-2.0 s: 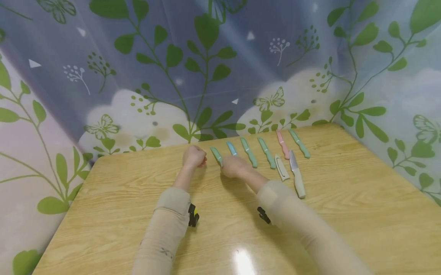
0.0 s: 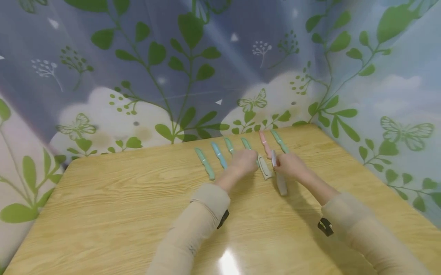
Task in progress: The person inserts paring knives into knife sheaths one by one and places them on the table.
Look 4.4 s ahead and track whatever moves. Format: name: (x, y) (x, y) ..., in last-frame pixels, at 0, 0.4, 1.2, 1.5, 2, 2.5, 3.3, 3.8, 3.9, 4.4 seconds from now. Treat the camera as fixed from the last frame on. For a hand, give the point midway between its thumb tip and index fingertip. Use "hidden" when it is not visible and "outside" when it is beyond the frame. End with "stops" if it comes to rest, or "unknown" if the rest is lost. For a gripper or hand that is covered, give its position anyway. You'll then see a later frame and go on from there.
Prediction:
cream-handled paring knife: (278, 172) (279, 173) (285, 176) (290, 177) (291, 178) (292, 178) (292, 178) (288, 176) (285, 173) (265, 172)
cream knife sheath: (265, 167) (265, 165) (265, 162) (265, 163) (272, 170) (280, 177) (246, 151) (224, 147) (219, 146) (203, 144)
left hand: (252, 163) (265, 172) (270, 176) (270, 175) (271, 176) (269, 179) (243, 161) (227, 150) (222, 148) (208, 144)
right hand: (274, 166) (278, 170) (285, 174) (291, 175) (292, 177) (294, 178) (291, 179) (285, 177) (282, 174) (262, 172)

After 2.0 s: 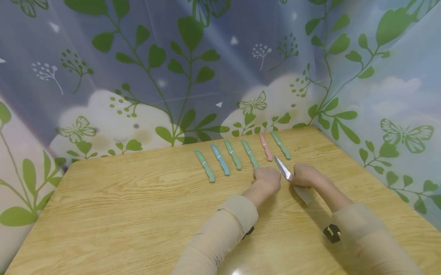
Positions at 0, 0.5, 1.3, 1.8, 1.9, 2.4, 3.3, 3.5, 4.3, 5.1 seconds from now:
cream-handled paring knife: (291, 180) (293, 181) (293, 180) (288, 178) (286, 175) (265, 174) (237, 182) (236, 181) (234, 180) (230, 182)
cream knife sheath: (273, 172) (280, 179) (246, 154) (224, 149) (219, 148) (203, 146) (198, 146) (198, 146) (201, 146) (205, 148)
left hand: (272, 178) (269, 182) (243, 163) (227, 152) (222, 150) (208, 147) (204, 145) (203, 145) (206, 146) (211, 149)
right hand: (292, 179) (294, 180) (292, 181) (285, 179) (282, 176) (262, 174) (236, 183) (235, 182) (233, 181) (228, 183)

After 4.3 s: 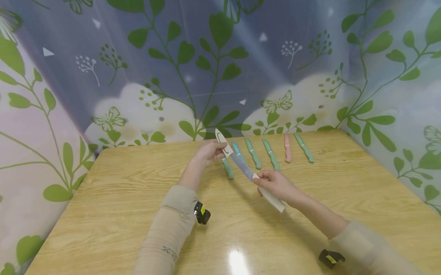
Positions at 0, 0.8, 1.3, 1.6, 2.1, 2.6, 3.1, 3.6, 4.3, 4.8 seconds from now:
cream-handled paring knife: (256, 179) (251, 181) (247, 176) (246, 175) (245, 175) (245, 173) (245, 172) (247, 171) (246, 171) (241, 167)
cream knife sheath: (224, 143) (228, 146) (227, 144) (227, 144) (228, 147) (230, 147) (232, 147) (235, 149) (236, 151) (231, 146)
left hand: (227, 143) (232, 146) (231, 146) (231, 146) (231, 148) (234, 149) (236, 149) (238, 150) (239, 152) (234, 148)
right hand: (254, 180) (249, 181) (245, 177) (244, 176) (242, 175) (243, 174) (242, 173) (243, 170) (243, 169) (237, 163)

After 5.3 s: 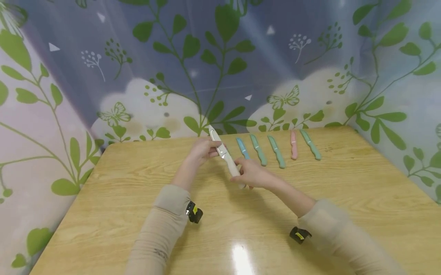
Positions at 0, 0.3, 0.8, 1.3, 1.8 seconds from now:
cream-handled paring knife: (229, 160) (222, 165) (218, 165) (214, 164) hidden
cream knife sheath: (218, 141) (212, 148) (210, 153) (209, 152) hidden
left hand: (222, 143) (216, 149) (208, 156) (202, 157) unknown
right hand: (231, 171) (225, 174) (222, 174) (218, 175) unknown

